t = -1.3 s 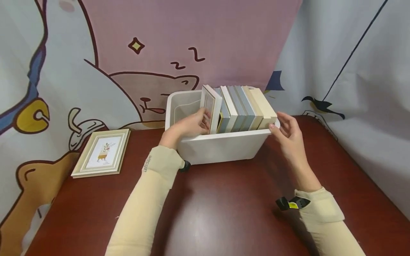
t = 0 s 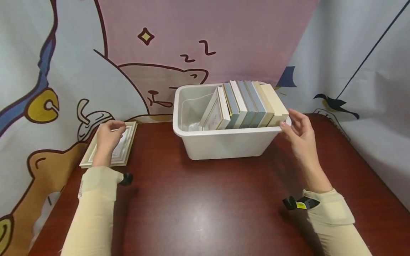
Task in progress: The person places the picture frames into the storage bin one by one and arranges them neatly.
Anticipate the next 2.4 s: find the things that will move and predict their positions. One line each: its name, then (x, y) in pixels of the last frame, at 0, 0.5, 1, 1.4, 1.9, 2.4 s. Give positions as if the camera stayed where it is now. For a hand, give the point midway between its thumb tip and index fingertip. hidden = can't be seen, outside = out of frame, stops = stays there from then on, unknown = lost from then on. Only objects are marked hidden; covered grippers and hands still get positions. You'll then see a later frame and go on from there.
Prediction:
cream picture frame with deer print: (113, 145) (112, 144) (118, 136) (121, 118) (143, 79) (191, 74)
left hand: (128, 125) (133, 151) (127, 142) (129, 125) (153, 102) (195, 99)

